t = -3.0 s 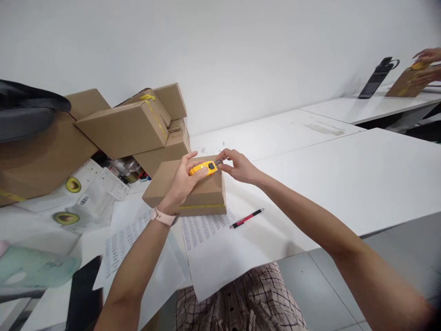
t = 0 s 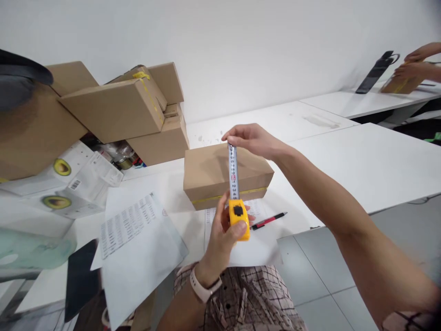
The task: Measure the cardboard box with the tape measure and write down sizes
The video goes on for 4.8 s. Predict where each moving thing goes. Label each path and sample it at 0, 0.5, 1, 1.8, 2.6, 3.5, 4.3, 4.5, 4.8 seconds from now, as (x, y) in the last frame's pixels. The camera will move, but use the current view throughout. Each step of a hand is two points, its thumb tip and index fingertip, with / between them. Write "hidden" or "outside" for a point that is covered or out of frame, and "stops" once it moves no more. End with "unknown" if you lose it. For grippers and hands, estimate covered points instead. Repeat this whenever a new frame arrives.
cardboard box with yellow tape: (226, 174) (226, 174) (226, 174) (222, 167) (217, 149) (213, 150) (222, 163) stops
yellow tape measure: (238, 219) (242, 219) (246, 220) (172, 185) (229, 202) (235, 210) (219, 270) (224, 284) (222, 271)
left hand: (246, 221)/(232, 192) (236, 201)/(248, 204) (242, 204)/(252, 207) (175, 180)/(172, 175) (235, 196)/(228, 190) (241, 207)/(231, 197) (228, 285)/(218, 247) (230, 300)/(225, 257) (232, 287)/(215, 243)
right hand: (225, 140)/(224, 143) (217, 139)/(220, 143) (219, 141)/(222, 144) (249, 147)/(247, 145) (227, 114)/(224, 121) (216, 119)/(227, 122) (268, 156)/(247, 153) (276, 164)/(270, 174) (262, 225)/(254, 226)

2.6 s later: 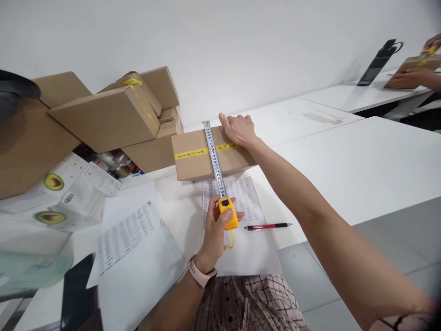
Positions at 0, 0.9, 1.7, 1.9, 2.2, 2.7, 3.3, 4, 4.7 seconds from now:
cardboard box with yellow tape: (214, 154) (211, 154) (220, 168) stops
yellow tape measure: (227, 212) (234, 221) (219, 289) (225, 304) (222, 290) (182, 182) (196, 167) stops
red and black pen: (268, 226) (268, 226) (268, 226) (268, 226) (268, 226) (264, 226) (295, 217) (270, 214) (270, 214)
printed paper sheet: (243, 230) (243, 230) (243, 230) (243, 230) (243, 230) (243, 230) (237, 230) (237, 221) (237, 221)
left hand: (233, 207)/(226, 199) (240, 218)/(230, 205) (228, 306)/(217, 262) (232, 322)/(226, 273) (234, 308)/(214, 258) (197, 198)/(180, 168) (245, 282)/(249, 242) (262, 268)/(260, 232) (266, 273)/(259, 232)
right hand: (221, 118)/(219, 124) (211, 123)/(223, 125) (265, 163)/(244, 159) (274, 173)/(268, 183) (262, 240)/(254, 240) (286, 227)/(269, 220) (285, 218)/(289, 217) (247, 212)/(254, 215) (247, 212)/(256, 217)

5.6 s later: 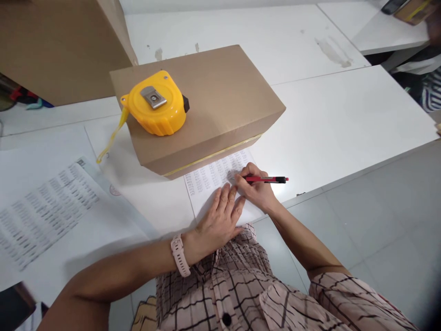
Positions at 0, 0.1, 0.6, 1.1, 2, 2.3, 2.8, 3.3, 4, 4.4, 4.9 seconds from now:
yellow tape measure: (156, 103) (156, 103) (156, 103) (156, 103) (156, 103) (156, 103) (156, 103) (156, 103) (156, 103) (167, 108) (218, 142)
red and black pen: (264, 179) (264, 179) (263, 180) (264, 179) (266, 178) (265, 178) (266, 177) (273, 178) (238, 184) stops
left hand: (243, 228)/(243, 195) (243, 228)/(243, 195) (243, 228)/(243, 195) (243, 228)/(243, 195) (243, 227)/(243, 195) (243, 227)/(243, 195) (243, 227)/(243, 195) (243, 226)/(243, 195) (231, 188)/(239, 176) (198, 125)/(155, 76) (257, 150)/(198, 98)
right hand: (236, 175)/(245, 181) (235, 176)/(245, 182) (235, 176)/(244, 181) (236, 177)/(245, 182) (238, 175)/(246, 180) (237, 175)/(246, 181) (238, 174)/(246, 180) (242, 170)/(251, 177) (261, 170)/(253, 156) (281, 162)/(278, 150) (303, 96)/(280, 103)

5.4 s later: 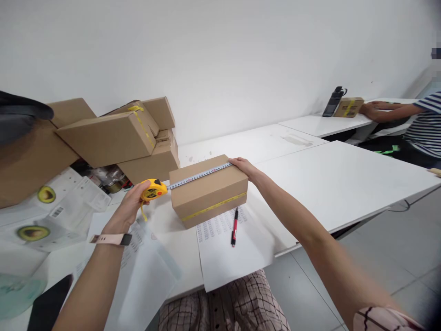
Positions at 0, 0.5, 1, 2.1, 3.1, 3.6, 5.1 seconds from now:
cardboard box with yellow tape: (209, 190) (209, 190) (209, 190) (209, 190) (204, 174) (202, 173) (204, 194)
yellow tape measure: (154, 189) (157, 187) (190, 236) (187, 242) (209, 225) (240, 245) (217, 271)
left hand: (153, 181)/(156, 183) (155, 179)/(159, 181) (194, 235)/(196, 220) (197, 241)/(183, 221) (210, 217)/(207, 206) (247, 239)/(241, 228) (227, 283)/(214, 251)
right hand: (226, 159)/(231, 163) (229, 164)/(231, 170) (225, 142)/(229, 151) (232, 135)/(228, 147) (213, 140)/(214, 149) (208, 140)/(215, 151) (228, 182)/(229, 178)

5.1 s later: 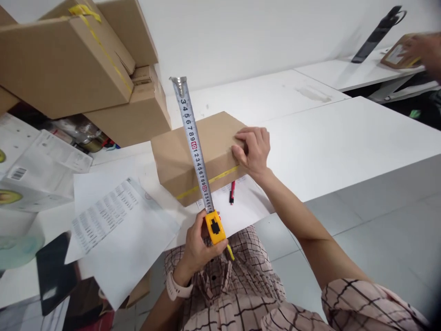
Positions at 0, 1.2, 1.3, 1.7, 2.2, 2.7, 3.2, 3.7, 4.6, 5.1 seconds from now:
cardboard box with yellow tape: (201, 156) (198, 146) (198, 146) (198, 146) (199, 141) (194, 142) stops
yellow tape measure: (215, 228) (184, 194) (170, 163) (178, 144) (184, 139) stops
red and black pen: (232, 191) (226, 189) (227, 189) (233, 185) (237, 194) (257, 181) (261, 179) stops
left hand: (225, 240)/(213, 213) (199, 213)/(168, 179) (188, 182)/(161, 153) (198, 167)/(186, 135) (202, 152)/(188, 127) (240, 204)/(238, 199) (244, 214)/(239, 199) stops
right hand: (231, 142)/(232, 137) (228, 188)/(224, 187) (225, 187)/(226, 187) (230, 187)/(231, 189) (239, 191)/(232, 193) (255, 171)/(249, 179) (235, 180)/(244, 184) stops

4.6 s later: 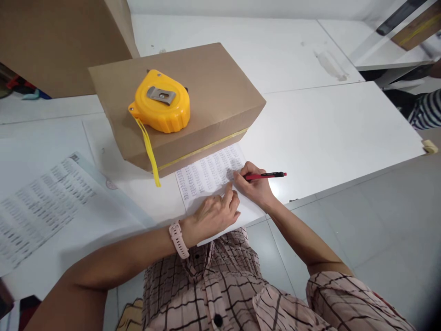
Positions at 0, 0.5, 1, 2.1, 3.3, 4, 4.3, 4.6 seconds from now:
yellow tape measure: (161, 102) (161, 102) (161, 102) (161, 102) (179, 145) (17, 122) (71, 120) (72, 119)
red and black pen: (263, 175) (264, 174) (264, 174) (239, 181) stops
left hand: (237, 210)/(234, 192) (237, 209)/(233, 192) (238, 210)/(233, 192) (238, 205)/(233, 201) (170, 172)/(192, 143) outside/(26, 119) outside/(68, 111) outside/(68, 104)
right hand: (233, 173)/(244, 181) (234, 173)/(245, 181) (236, 172)/(245, 180) (249, 169)/(236, 164) (255, 102)/(216, 139) (230, 76)/(236, 76) unknown

